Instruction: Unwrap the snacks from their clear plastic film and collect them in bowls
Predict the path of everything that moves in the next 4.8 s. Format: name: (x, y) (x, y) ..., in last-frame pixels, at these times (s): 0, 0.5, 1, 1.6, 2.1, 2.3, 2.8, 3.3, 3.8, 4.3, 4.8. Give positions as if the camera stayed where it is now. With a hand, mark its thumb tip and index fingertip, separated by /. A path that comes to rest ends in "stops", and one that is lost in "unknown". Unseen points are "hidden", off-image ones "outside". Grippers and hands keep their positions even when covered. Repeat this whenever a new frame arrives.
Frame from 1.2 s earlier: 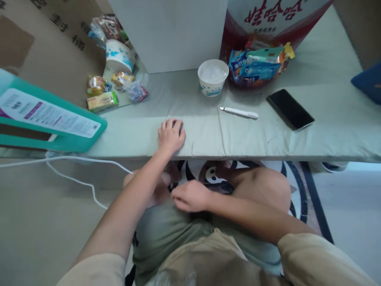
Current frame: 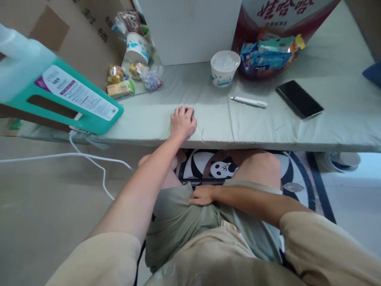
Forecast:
white utility knife: (249, 102) (249, 102) (249, 102) (249, 102) (249, 102) (249, 102) (240, 86) (206, 95) (222, 96) (232, 95) (232, 95)
blue and red snack packet: (152, 81) (152, 81) (150, 77) (191, 89) (204, 95) (195, 93) (191, 92) (192, 91) (190, 97) (188, 104) (201, 111)
clear plastic film: (152, 81) (152, 81) (150, 77) (191, 92) (204, 100) (199, 98) (196, 95) (195, 95) (195, 103) (190, 106) (194, 111)
left hand: (192, 118)/(194, 112) (192, 118)/(193, 112) (158, 80)/(139, 60) (195, 95)/(194, 86) (205, 94)/(205, 94) (198, 90)/(198, 93) (197, 94)/(191, 90) (197, 95)/(191, 91) (192, 94)/(185, 94) (185, 98)/(184, 100) (187, 95)/(187, 103)
right hand: (187, 203)/(195, 205) (193, 199)/(199, 198) (171, 112)/(181, 119) (202, 86)/(202, 89) (205, 86)/(207, 86) (225, 93)/(226, 86) (236, 94)/(234, 92) (207, 100)/(207, 111) (224, 102)/(223, 99) (212, 106)/(207, 101) (200, 111)/(199, 104)

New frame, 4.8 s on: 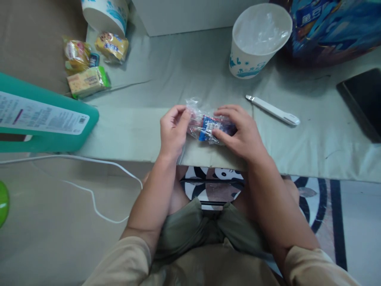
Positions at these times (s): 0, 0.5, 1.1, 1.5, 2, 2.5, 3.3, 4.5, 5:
blue and red snack packet: (214, 129) (210, 129) (219, 117) (215, 119) (209, 124) (209, 125) (220, 131) outside outside
clear plastic film: (201, 124) (199, 125) (203, 114) (209, 117) (197, 121) (201, 140) (195, 130) (210, 118) (221, 118)
left hand: (192, 107)/(192, 114) (187, 105)/(185, 110) (162, 95)/(167, 103) (188, 108)/(186, 110) (160, 112)/(163, 125) (180, 131)/(169, 126) (175, 105)/(176, 106) (173, 92)/(172, 96) (185, 81)/(181, 88)
right hand: (213, 130)/(212, 116) (217, 125)/(213, 126) (266, 112)/(260, 108) (248, 116)/(247, 118) (245, 131)/(234, 135) (231, 128)/(229, 107) (215, 141)/(210, 109) (298, 79)/(348, 38) unknown

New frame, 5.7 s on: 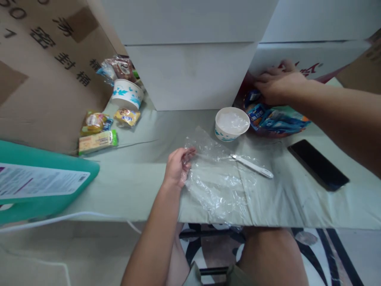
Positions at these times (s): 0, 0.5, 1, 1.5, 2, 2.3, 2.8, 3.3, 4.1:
clear plastic film: (217, 176) (198, 169) (212, 190) (224, 202) (224, 201) (221, 197) (219, 205) (220, 179) (212, 202)
left hand: (189, 149)/(186, 152) (169, 158)/(160, 154) (218, 256)/(220, 216) (199, 192)/(199, 197) (191, 195)/(193, 203) (179, 183)/(179, 191) (199, 196)/(200, 173) (211, 196)/(211, 183) (204, 187)/(197, 178)
right hand: (253, 87)/(258, 87) (225, 222)/(215, 201) (258, 205)/(252, 206) (255, 231)/(256, 205) (274, 211)/(266, 213) (265, 205)/(267, 206) (224, 204)/(214, 175) (220, 187)/(219, 181) (226, 198)/(228, 179)

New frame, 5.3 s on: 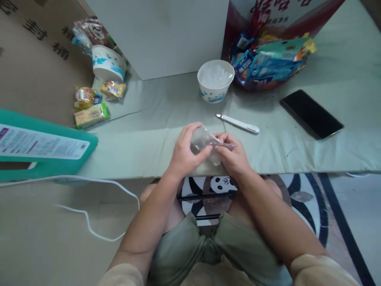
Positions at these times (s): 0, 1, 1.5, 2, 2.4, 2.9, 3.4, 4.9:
white paper cup with crumpled film inside: (215, 80) (215, 77) (217, 63) outside outside outside hidden hidden
white paper cup with blue leaf print: (109, 64) (109, 64) (109, 64) (109, 64) (109, 64) (109, 64) (109, 64) (92, 76)
blue and red snack packet: (243, 41) (243, 41) (243, 41) (372, 26) (378, 29) hidden hidden hidden
clear plastic film: (207, 144) (218, 74) (221, 53) outside outside hidden hidden hidden
reddish bowl full of snack packets: (269, 63) (269, 63) (271, 57) outside outside outside outside outside
left hand: (206, 146)/(202, 131) (209, 93)/(210, 90) (210, 78)/(212, 80) (318, 29)/(330, 25) (305, 47)/(311, 44) (272, 72)/(275, 69) (275, 73)/(283, 64) (143, 129)/(143, 133)
right hand: (213, 147)/(219, 146) (287, 89)/(293, 86) (278, 80)/(274, 75) outside (376, 98)/(377, 91) unknown

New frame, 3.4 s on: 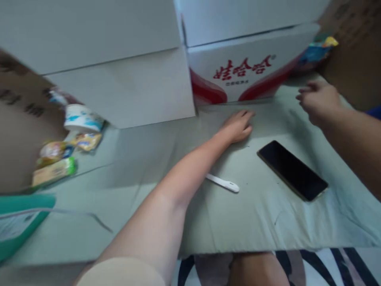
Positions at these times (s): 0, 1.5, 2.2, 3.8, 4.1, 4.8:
white paper cup with blue leaf print: (84, 118) (60, 138) (101, 125) (68, 123) (160, 137) (209, 137)
clear plastic bowl: hidden hidden hidden outside (72, 150) (226, 210)
film-wrapped dark red and cream snack: hidden hidden hidden (40, 166) (106, 157) (106, 157)
film-wrapped pink snack: hidden hidden hidden (5, 191) (53, 186) (125, 179)
film-wrapped blue and brown snack: (61, 98) (61, 98) (58, 102) hidden hidden (104, 130)
left hand: (249, 124)/(256, 115) (103, 202)/(101, 208) (104, 201)/(100, 208) (51, 208)/(69, 202) (64, 196)/(87, 187) (111, 198)/(110, 189)
right hand: (293, 93)/(297, 84) (35, 135)/(35, 137) (66, 117)/(73, 111) (10, 151)/(34, 144) (119, 149)/(125, 154) (208, 134)/(219, 130)

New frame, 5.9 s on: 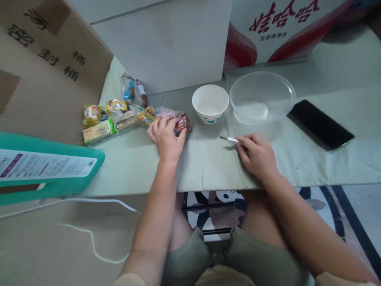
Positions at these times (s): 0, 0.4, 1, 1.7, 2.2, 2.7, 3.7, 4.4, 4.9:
white utility knife: (236, 141) (230, 129) (238, 141) (230, 150) (238, 136) (237, 135) (225, 146) (245, 138) (245, 138)
film-wrapped dark red and cream snack: (181, 125) (184, 128) (193, 136) (209, 142) (216, 139) (205, 139) (201, 129) (209, 140) (222, 146)
left hand: (186, 131)/(183, 123) (171, 131)/(174, 128) (182, 128)/(197, 127) (212, 147)/(205, 133) (221, 151)/(205, 130) (205, 140)/(201, 129) (211, 138)/(191, 118) (212, 140)/(199, 132) (189, 135)/(186, 129)
right hand: (239, 145)/(234, 142) (228, 131)/(223, 126) (223, 149)/(219, 148) (212, 150)/(213, 153) (222, 141)/(229, 143) (228, 141)/(218, 138) (226, 149)/(228, 162) (246, 137)/(247, 131) (240, 141)/(234, 141)

